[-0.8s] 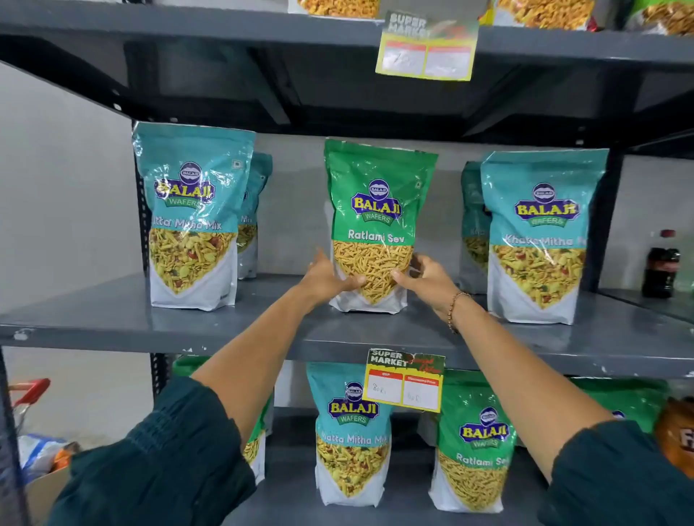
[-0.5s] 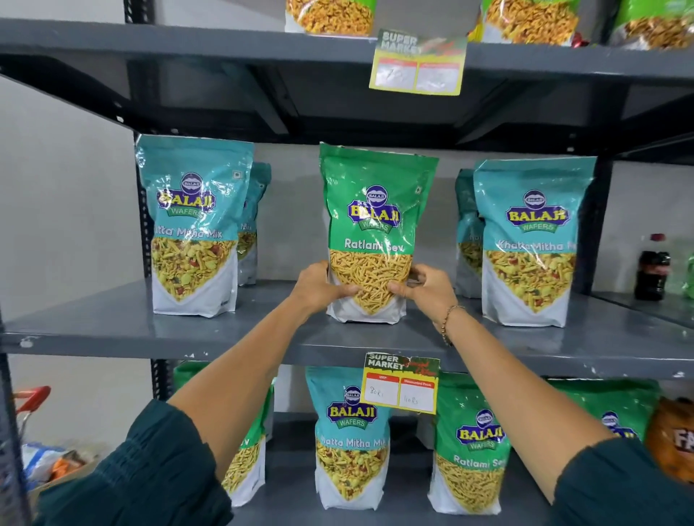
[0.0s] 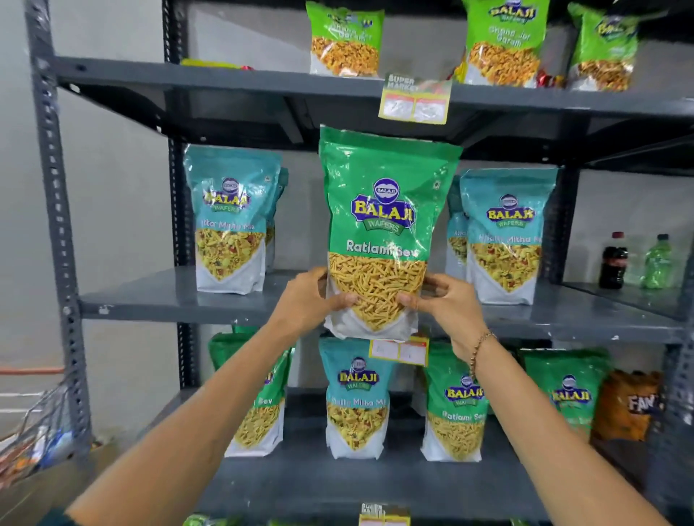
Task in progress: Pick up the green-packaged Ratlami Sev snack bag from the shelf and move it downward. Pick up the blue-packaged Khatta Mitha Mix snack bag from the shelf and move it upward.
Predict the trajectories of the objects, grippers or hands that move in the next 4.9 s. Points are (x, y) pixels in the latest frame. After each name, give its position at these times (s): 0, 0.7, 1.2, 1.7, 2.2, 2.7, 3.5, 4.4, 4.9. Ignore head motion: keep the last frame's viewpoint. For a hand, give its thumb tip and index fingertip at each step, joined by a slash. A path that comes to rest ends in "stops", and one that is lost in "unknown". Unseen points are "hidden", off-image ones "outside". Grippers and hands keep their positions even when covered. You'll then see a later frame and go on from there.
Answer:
green Ratlami Sev snack bag: (381, 233) (316, 408) (292, 411) (287, 412) stops
blue Khatta Mitha Mix snack bag: (357, 397) (357, 397) (357, 397) (357, 397) (357, 397) (360, 385) (409, 444) (368, 284) (372, 219)
left hand: (362, 299)/(348, 283) (293, 481)/(279, 444) (276, 466)/(258, 445) (269, 465)/(255, 439) (363, 455)/(326, 432) (348, 432)/(333, 424) (380, 505)/(369, 477) (338, 352)/(329, 347) (350, 264)/(338, 271)
right hand: (399, 299)/(409, 279) (331, 477)/(346, 445) (303, 463)/(316, 436) (297, 463)/(310, 438) (370, 440)/(390, 428) (367, 441)/(385, 433) (413, 518)/(441, 506) (386, 360)/(403, 342) (383, 275)/(397, 266)

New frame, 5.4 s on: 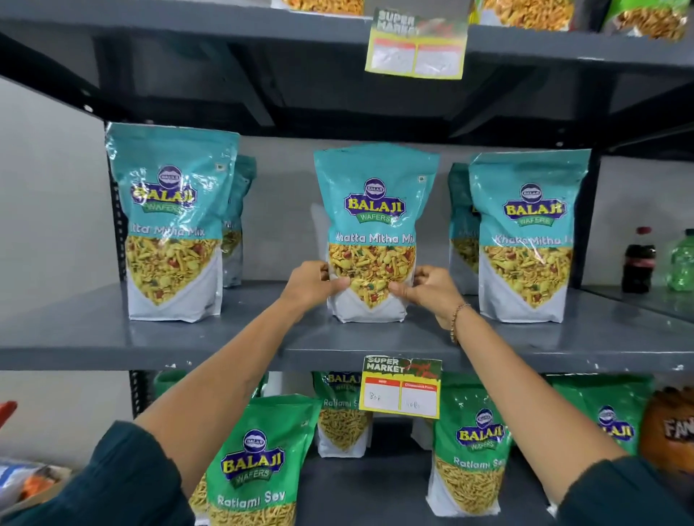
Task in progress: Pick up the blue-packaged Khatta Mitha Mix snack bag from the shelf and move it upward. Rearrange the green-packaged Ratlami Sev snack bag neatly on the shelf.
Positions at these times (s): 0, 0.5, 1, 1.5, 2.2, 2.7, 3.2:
green Ratlami Sev snack bag: (255, 469) (255, 469) (255, 469) (255, 469) (267, 468) (344, 430) (348, 432)
blue Khatta Mitha Mix snack bag: (372, 235) (370, 235) (370, 288) stops
left hand: (351, 280)/(341, 281) (351, 279)/(341, 282) (330, 286)/(339, 291) (259, 509)/(267, 525) outside/(223, 511) (329, 500)/(308, 477) (331, 494)/(309, 472)
right hand: (385, 290)/(397, 280) (385, 288)/(396, 278) (392, 296)/(392, 291) outside/(307, 525) outside/(300, 506) (369, 493)/(375, 468) (367, 491)/(373, 469)

